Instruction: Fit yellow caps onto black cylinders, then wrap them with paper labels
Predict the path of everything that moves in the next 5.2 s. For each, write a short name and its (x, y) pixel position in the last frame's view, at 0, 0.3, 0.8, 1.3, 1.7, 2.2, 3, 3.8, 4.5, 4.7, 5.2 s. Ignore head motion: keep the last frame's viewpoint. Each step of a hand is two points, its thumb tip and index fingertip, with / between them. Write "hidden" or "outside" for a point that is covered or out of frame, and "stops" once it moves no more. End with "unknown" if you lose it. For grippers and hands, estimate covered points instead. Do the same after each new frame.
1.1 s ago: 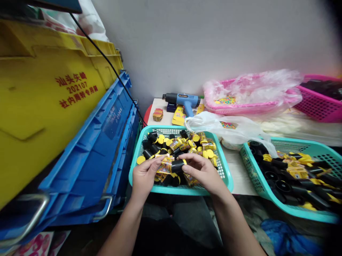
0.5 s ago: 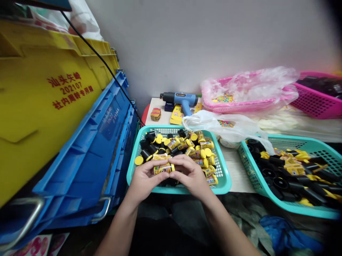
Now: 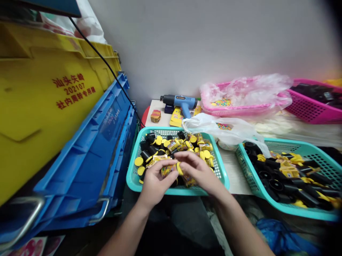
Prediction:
labelled cylinder with yellow cap: hidden hidden (175, 143) (194, 160) (178, 164) (179, 163) (188, 163) (185, 166) hidden hidden hidden
yellow printed label sleeve: hidden hidden (156, 163) (155, 166) (162, 167) (168, 165) (169, 167) (171, 167) (155, 164) (153, 162) (155, 160)
left hand: (178, 170)/(177, 163) (189, 173)/(191, 164) (159, 164)/(158, 156) (153, 156)/(154, 157) (169, 176)/(172, 177) (166, 163)/(161, 154) (169, 163)/(167, 157) (167, 163)/(169, 160) (151, 156)/(151, 154) (149, 156)/(151, 154) (153, 155)/(154, 153)
right hand: (179, 163)/(175, 154) (179, 139)/(175, 138) (175, 148)/(173, 143) (195, 151)/(193, 159) (173, 163)/(174, 170) (172, 165)/(177, 170) (193, 166)/(190, 157) (189, 167)/(187, 163) (167, 145)/(165, 141) (164, 146)/(165, 145) (166, 148)/(164, 146)

